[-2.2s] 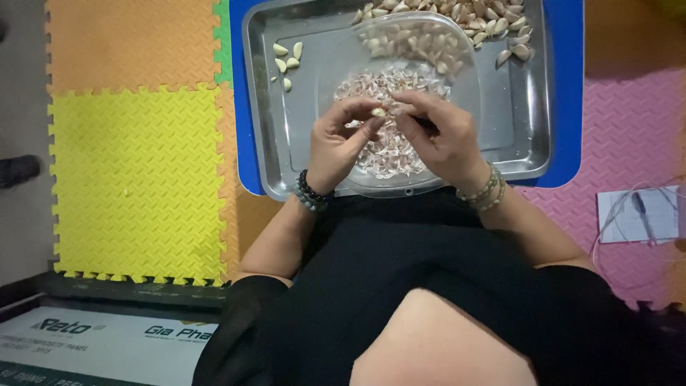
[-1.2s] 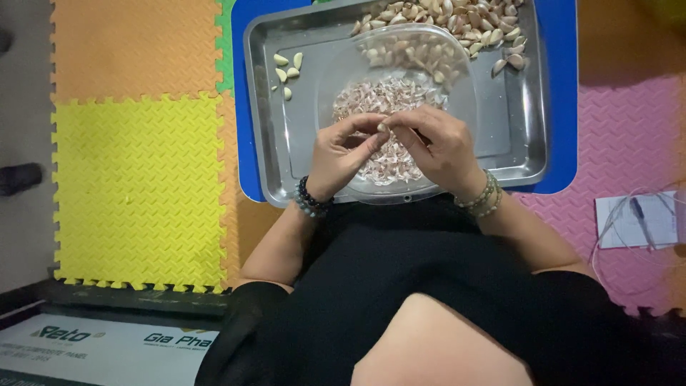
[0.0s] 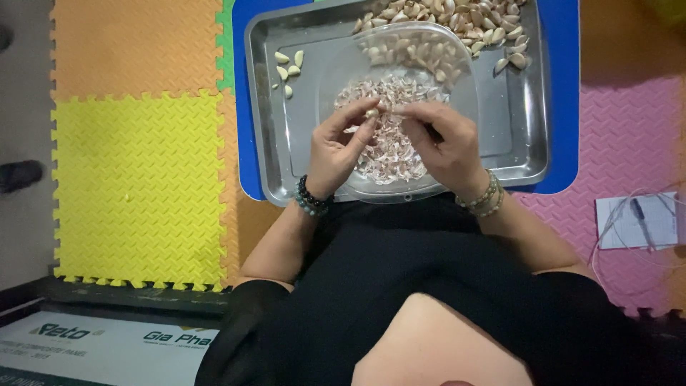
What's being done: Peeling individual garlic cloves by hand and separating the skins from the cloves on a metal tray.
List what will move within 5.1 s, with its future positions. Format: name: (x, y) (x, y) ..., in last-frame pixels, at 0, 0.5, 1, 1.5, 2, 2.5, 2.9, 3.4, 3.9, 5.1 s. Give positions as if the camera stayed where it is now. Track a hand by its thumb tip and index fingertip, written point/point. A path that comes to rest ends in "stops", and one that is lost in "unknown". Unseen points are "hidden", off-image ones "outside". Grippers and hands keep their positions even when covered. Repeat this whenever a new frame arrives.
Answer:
pale garlic clove: (372, 113) (371, 112) (373, 118) (383, 127) (378, 120) (378, 117) (382, 122) (379, 119) (379, 118) (374, 116)
left hand: (376, 120)/(378, 97) (374, 119)/(374, 102) (376, 123)/(375, 105) (394, 137)/(390, 116) (386, 130)/(382, 110) (386, 126)/(381, 108) (392, 132)/(386, 115) (387, 132)/(378, 111) (389, 131)/(378, 112) (378, 125)/(373, 109)

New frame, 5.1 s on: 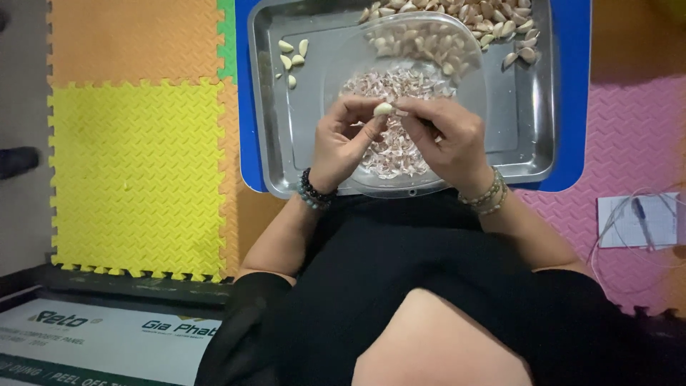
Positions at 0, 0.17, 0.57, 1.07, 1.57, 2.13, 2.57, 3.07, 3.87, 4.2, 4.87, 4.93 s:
left hand: (386, 118)/(382, 101) (389, 119)/(384, 99) (396, 121)/(387, 107) (386, 108)/(381, 97) (396, 122)/(389, 106) (396, 119)/(391, 105) (397, 124)/(392, 106) (399, 124)/(395, 106) (397, 123)/(397, 104) (392, 119)/(392, 95) (398, 124)/(398, 106) (398, 125)/(398, 106)

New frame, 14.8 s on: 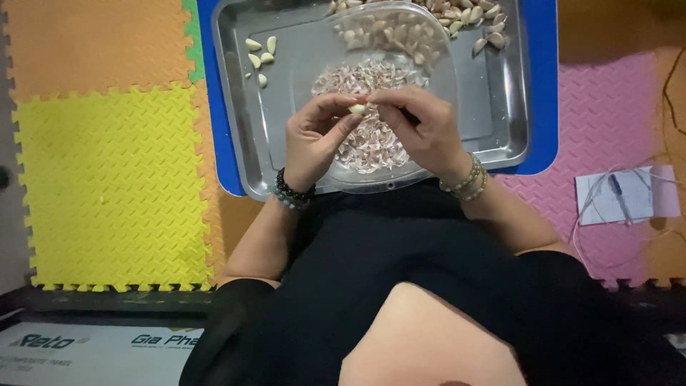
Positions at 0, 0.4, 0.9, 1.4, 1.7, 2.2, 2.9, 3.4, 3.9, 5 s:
pale garlic clove: (357, 109) (358, 109) (359, 107) (351, 105) (353, 105) (290, 77) (286, 68) stops
small black-handled knife: hidden hidden hidden hidden (461, 53) (461, 54) (462, 55) (458, 97) (395, 128) (397, 127)
left hand: (361, 116)/(355, 97) (362, 115)/(355, 99) (362, 114)/(355, 100) (353, 111)/(351, 88) (354, 111)/(358, 100) (284, 90)/(289, 72) (266, 44)/(267, 33) (339, 116)/(365, 92) (377, 133)/(377, 115) (366, 128)/(371, 110)
right hand: (377, 100)/(367, 95) (376, 107)/(368, 101) (384, 103)/(375, 92) (496, 12)/(504, 9) (437, 55)/(444, 45) (437, 71)/(446, 58) (455, 59)/(454, 49) (416, 98)/(422, 99) (375, 129)/(373, 118) (371, 130)/(368, 107)

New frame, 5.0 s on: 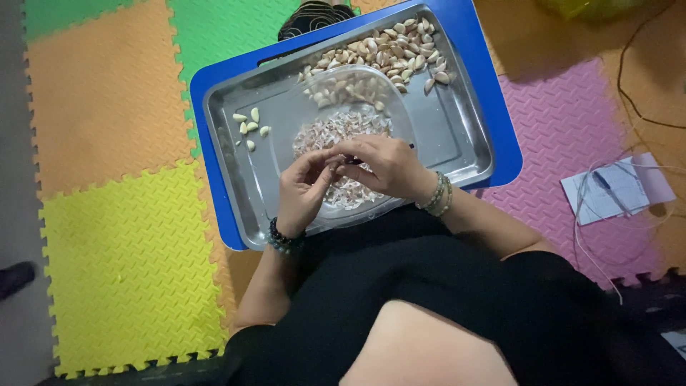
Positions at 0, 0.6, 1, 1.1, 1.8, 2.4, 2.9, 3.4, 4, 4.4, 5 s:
unpeeled pinkish garlic clove: (337, 161) (338, 163) (337, 163) (337, 164) (337, 163) (336, 162) (334, 163) (324, 159) (328, 155) (321, 151) (321, 156)
right hand: (337, 167)/(330, 149) (335, 169)/(329, 151) (335, 169)/(328, 151) (335, 169)/(327, 151) (335, 168)/(326, 148) (336, 168)/(328, 148) (334, 168)/(325, 150) (336, 159)/(321, 148) (341, 157)/(328, 146) (337, 146)/(327, 138) (333, 149)/(325, 142)

